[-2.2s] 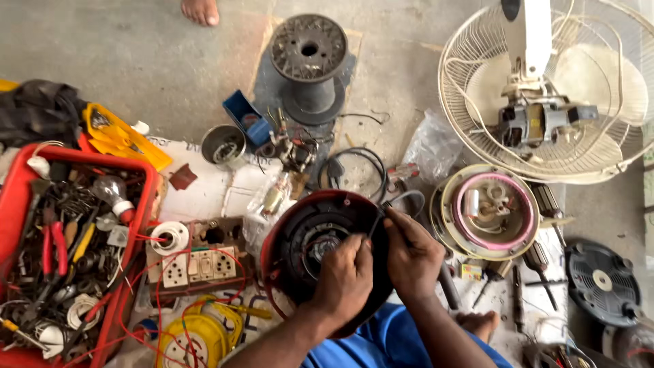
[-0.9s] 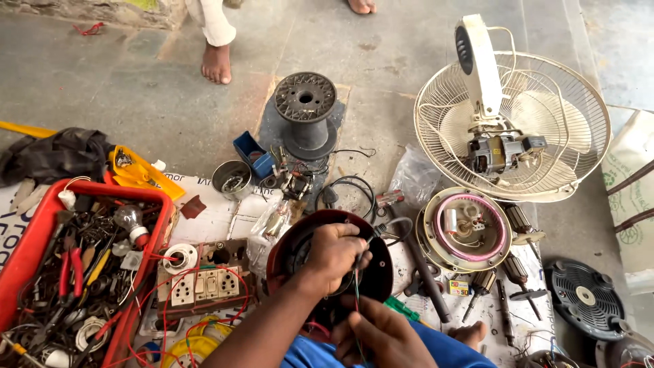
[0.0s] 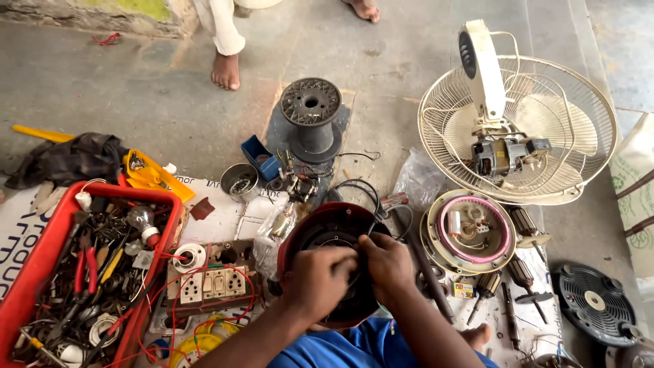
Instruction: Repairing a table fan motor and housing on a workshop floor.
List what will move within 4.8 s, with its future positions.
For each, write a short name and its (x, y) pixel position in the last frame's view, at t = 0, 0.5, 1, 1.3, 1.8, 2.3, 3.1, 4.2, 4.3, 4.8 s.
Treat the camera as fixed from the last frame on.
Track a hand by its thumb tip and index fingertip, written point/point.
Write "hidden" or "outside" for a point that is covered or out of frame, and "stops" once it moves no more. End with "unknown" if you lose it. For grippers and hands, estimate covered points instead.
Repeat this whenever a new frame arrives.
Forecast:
round maroon and black motor housing: (335, 264) (338, 269) (348, 273) (350, 268) (352, 273) (350, 281) (364, 272) (367, 265) (368, 270) (360, 271)
black power cord with plug: (376, 219) (372, 214) (369, 205) (370, 202) (376, 211) (374, 218) (377, 212) (380, 206) (380, 211) (375, 212)
left hand: (351, 263)/(350, 252) (327, 323)/(320, 311) (364, 209)/(363, 196) (363, 206)/(369, 198) (365, 224)/(377, 214) (363, 221)/(368, 210) (369, 213)/(368, 208) (377, 252)/(383, 234) (388, 251)/(390, 236) (379, 222)/(380, 220)
right hand: (363, 235)/(356, 237) (362, 230)/(356, 243) (360, 231)/(361, 238) (360, 237)/(366, 251) (377, 274)/(370, 275) (376, 273)/(372, 271) (369, 237)/(368, 242) (421, 276)/(409, 275) (422, 261)/(409, 265) (397, 243)/(397, 238)

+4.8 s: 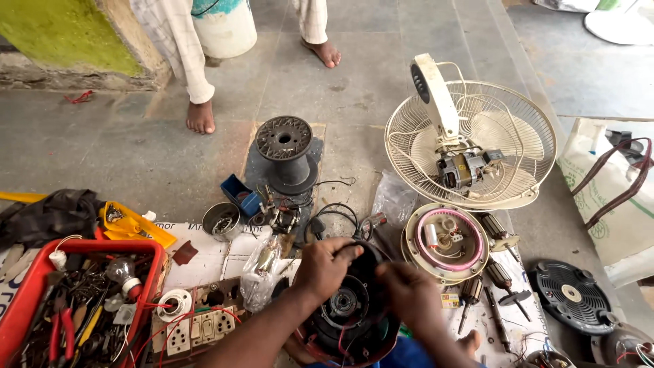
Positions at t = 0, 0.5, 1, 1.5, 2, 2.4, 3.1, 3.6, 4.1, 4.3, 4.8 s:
left hand: (362, 250)/(363, 248) (345, 239)/(350, 243) (339, 250)/(337, 256) (332, 251)/(324, 254) (338, 244)/(331, 245) (346, 245)/(338, 247) (346, 245)/(338, 251) (355, 262)/(359, 263) (364, 266)/(366, 264) (357, 255)/(361, 251) (363, 259)/(362, 241)
right hand: (383, 268)/(383, 263) (353, 258)/(352, 251) (343, 251)/(337, 252) (349, 254)/(339, 251) (348, 265)/(353, 255) (345, 263)/(342, 255) (402, 245)/(396, 251) (361, 355)/(354, 349) (367, 258)/(362, 244) (374, 255)/(373, 249) (379, 258)/(377, 247)

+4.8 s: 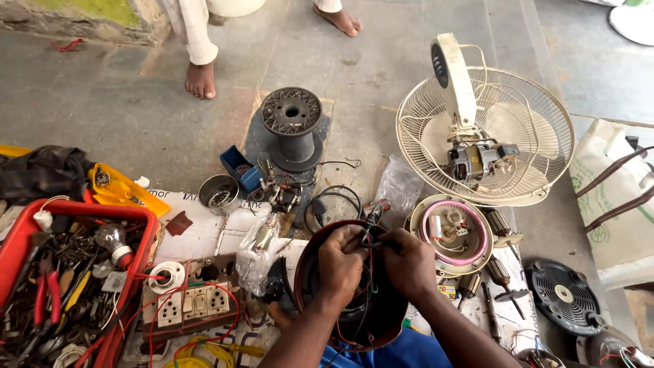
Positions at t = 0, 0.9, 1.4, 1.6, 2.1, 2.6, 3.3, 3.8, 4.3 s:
round maroon and black motor housing: (352, 284) (357, 260) (376, 262) (365, 271) (371, 283) stops
left hand: (365, 250)/(365, 230) (324, 245)/(325, 235) unknown
right hand: (382, 250)/(381, 238) (359, 249)/(370, 250) (365, 260)/(367, 252) (371, 255)/(374, 254) (366, 251)/(362, 253) (377, 247)/(370, 250) (393, 272)/(386, 272) (402, 257)/(399, 232) (374, 252)/(371, 230)

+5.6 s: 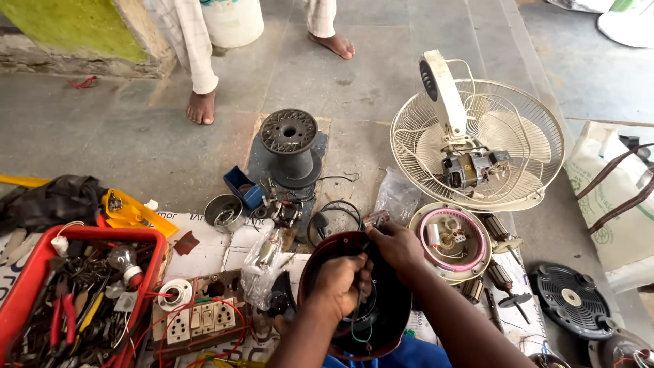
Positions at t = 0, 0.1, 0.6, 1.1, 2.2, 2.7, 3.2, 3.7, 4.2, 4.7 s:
round maroon and black motor housing: (356, 294) (354, 294) (350, 299) (354, 301) (354, 298) (354, 292) (347, 298) (365, 297) (369, 287) (369, 291)
black power cord with plug: (362, 229) (362, 227) (358, 227) (363, 224) (363, 223) (361, 219) (364, 222) (367, 225) (370, 216) (371, 214)
left hand: (363, 254)/(365, 257) (364, 259)/(366, 263) (356, 276)/(364, 283) (354, 238)/(360, 235) (358, 261)/(367, 265) (364, 255)/(362, 253) (355, 269)/(361, 273) (375, 224)/(362, 231) (373, 221)/(366, 239) (371, 224)/(366, 238)
right hand: (366, 229)/(376, 228) (365, 229)/(373, 235) (364, 233)/(361, 229) (360, 228)/(362, 231) (360, 222)/(366, 226) (360, 222)/(362, 226) (364, 220)/(364, 225) (373, 211)/(369, 220) (368, 190)/(367, 196) (372, 191)/(363, 198)

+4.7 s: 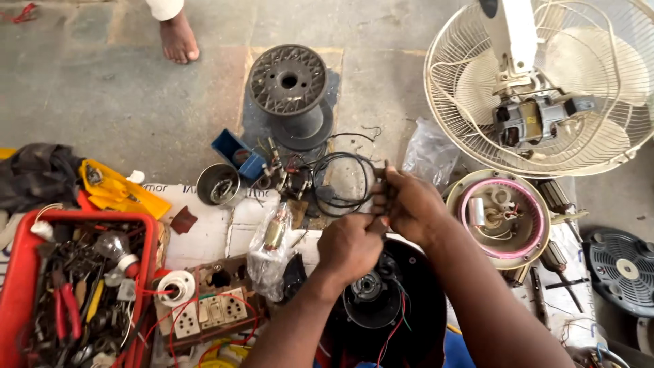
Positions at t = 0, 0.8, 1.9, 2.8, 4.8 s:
round maroon and black motor housing: (384, 305) (378, 300) (381, 293) (373, 286) (351, 264)
black power cord with plug: (384, 200) (374, 200) (378, 190) (374, 205) (352, 206)
left hand: (385, 218)/(378, 233) (380, 225)/(376, 239) (391, 251)/(384, 218) (374, 231)/(367, 215) unknown
right hand: (385, 167)/(374, 178) (376, 157)/(377, 158) (382, 171)/(381, 175) (363, 264)/(391, 225) (359, 248)/(356, 242)

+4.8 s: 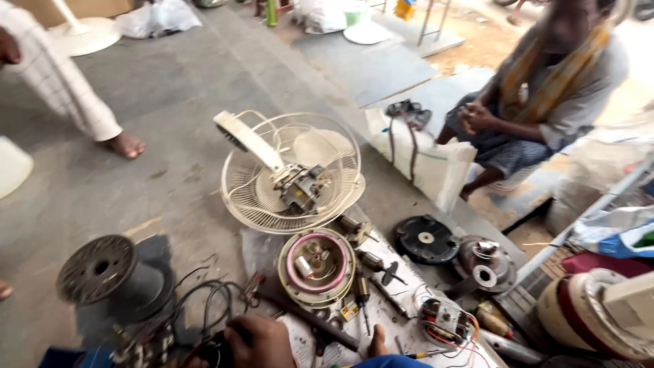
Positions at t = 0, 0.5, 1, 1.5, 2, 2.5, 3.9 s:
round maroon and black motor housing: (233, 358) (242, 350) (248, 344) (253, 349) outside (250, 367) (251, 360)
black power cord with plug: (213, 307) (213, 299) (213, 293) (221, 288) (216, 286) stops

